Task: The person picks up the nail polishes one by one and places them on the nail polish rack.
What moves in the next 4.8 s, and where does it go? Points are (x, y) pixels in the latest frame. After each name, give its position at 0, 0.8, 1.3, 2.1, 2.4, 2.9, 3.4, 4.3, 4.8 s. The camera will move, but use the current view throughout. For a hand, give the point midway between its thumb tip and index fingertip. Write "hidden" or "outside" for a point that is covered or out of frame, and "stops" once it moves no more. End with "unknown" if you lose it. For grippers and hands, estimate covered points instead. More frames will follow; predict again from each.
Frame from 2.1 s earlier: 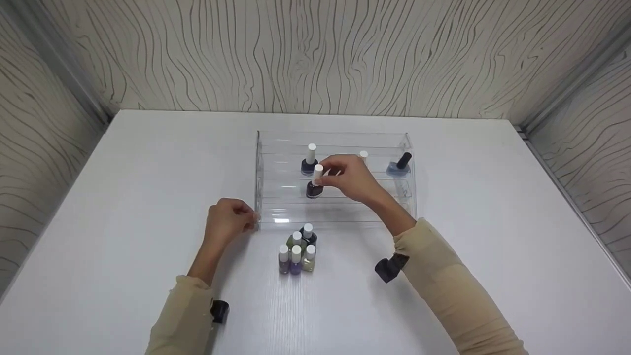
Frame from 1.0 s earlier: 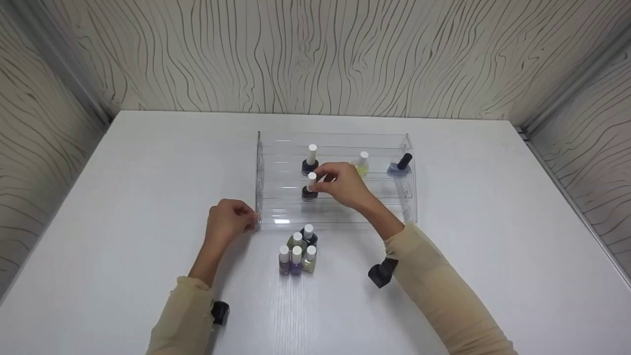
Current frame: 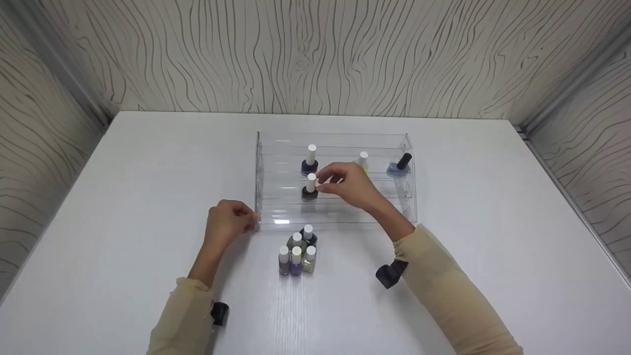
black nail polish bottle with white cap: (309, 237) (309, 237) (309, 237) (309, 237) (309, 237) (311, 237) (312, 238) (316, 237) (321, 228)
right hand: (325, 192) (342, 198) (341, 213) (321, 236) (315, 239) (317, 241) (320, 242) (322, 242) (329, 232)

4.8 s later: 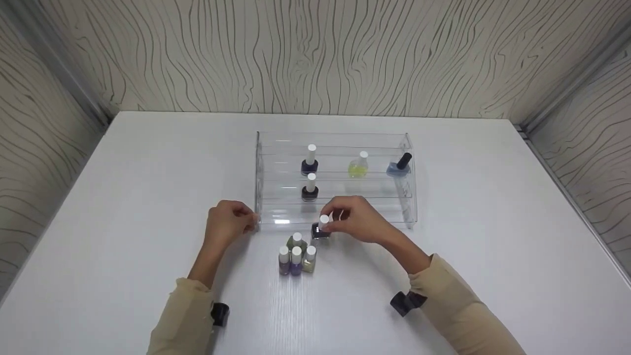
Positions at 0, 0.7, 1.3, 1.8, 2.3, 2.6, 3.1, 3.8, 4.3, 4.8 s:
black nail polish bottle with white cap: (321, 228) (345, 201) (363, 184) (366, 184) (363, 187) stops
right hand: (329, 232) (353, 205) (372, 187) (376, 186) (373, 190) (371, 193) (369, 194) (369, 194) (372, 193) (375, 189)

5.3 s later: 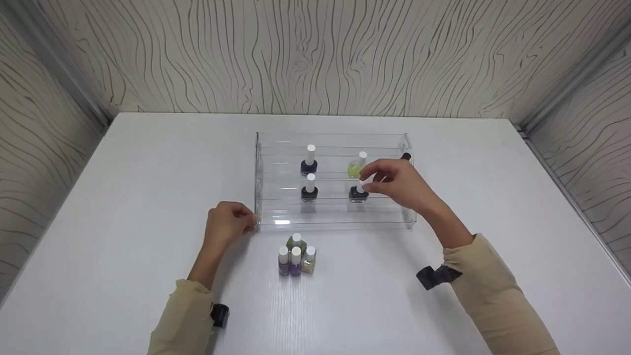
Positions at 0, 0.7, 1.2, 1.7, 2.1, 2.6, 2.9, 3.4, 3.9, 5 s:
pale cream nail polish bottle with white cap: (310, 261) (310, 261) (310, 261) (310, 261) (310, 261) (310, 261) (311, 262) (311, 263) (313, 262) (333, 238)
right hand: (368, 191) (349, 214) (335, 234) (324, 249) (321, 258) (319, 261) (319, 263) (320, 266) (321, 265) (342, 241)

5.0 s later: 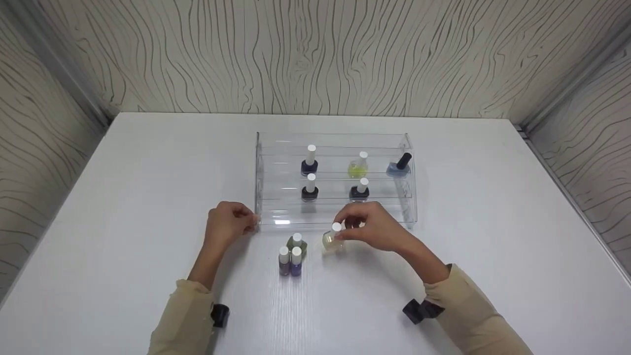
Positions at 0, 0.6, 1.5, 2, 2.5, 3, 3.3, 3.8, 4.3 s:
pale cream nail polish bottle with white cap: (333, 238) (362, 215) (399, 186) (402, 186) stops
right hand: (342, 241) (372, 218) (410, 189) (414, 187) (414, 190) (413, 192) (413, 194) (414, 193) (416, 185)

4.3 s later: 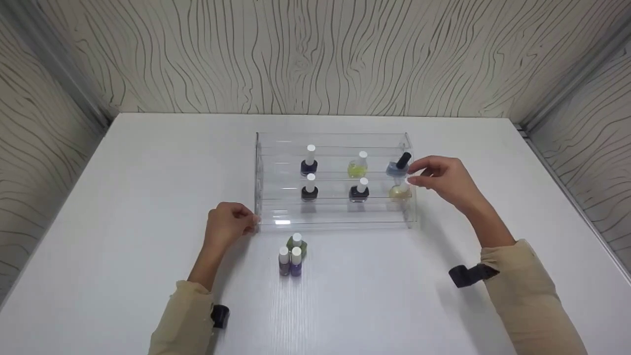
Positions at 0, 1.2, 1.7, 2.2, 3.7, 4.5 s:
right hand: (416, 184) (355, 220) (332, 238) (312, 248) stops

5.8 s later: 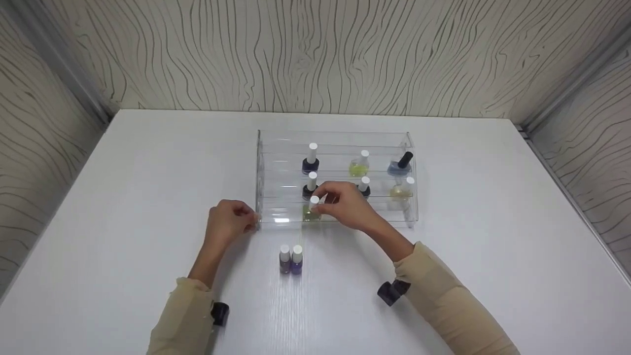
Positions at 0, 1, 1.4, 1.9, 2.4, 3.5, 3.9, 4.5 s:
right hand: (319, 214) (320, 219) (319, 220) (321, 219) (328, 216) (324, 237) (315, 254) (305, 262)

